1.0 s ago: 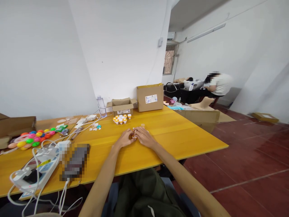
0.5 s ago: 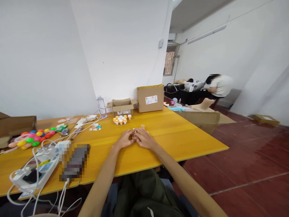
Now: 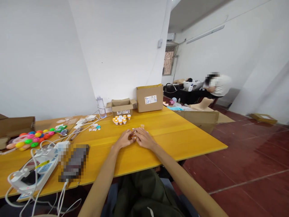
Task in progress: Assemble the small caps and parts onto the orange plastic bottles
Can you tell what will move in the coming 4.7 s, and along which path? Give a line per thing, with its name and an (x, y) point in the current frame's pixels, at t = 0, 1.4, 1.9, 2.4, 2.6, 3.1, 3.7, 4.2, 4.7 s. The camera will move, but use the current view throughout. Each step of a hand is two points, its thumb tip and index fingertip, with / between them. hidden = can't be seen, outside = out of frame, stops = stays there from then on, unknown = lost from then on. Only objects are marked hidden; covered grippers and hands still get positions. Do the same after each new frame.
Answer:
right hand: (136, 137)/(131, 138) (134, 136)/(133, 139) (134, 136)/(132, 139) (133, 136)/(132, 138) (134, 136)/(132, 138) (134, 136)/(133, 139) (133, 137)/(132, 139) (141, 129)/(139, 130) (143, 131)/(140, 131)

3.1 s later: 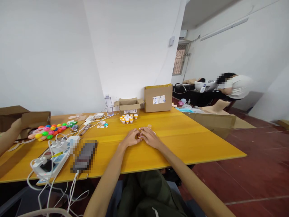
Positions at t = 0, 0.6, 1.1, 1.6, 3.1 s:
right hand: (141, 135)/(139, 138) (140, 136)/(139, 138) (148, 128)/(146, 129) (150, 131)/(147, 131) (143, 131)/(143, 135)

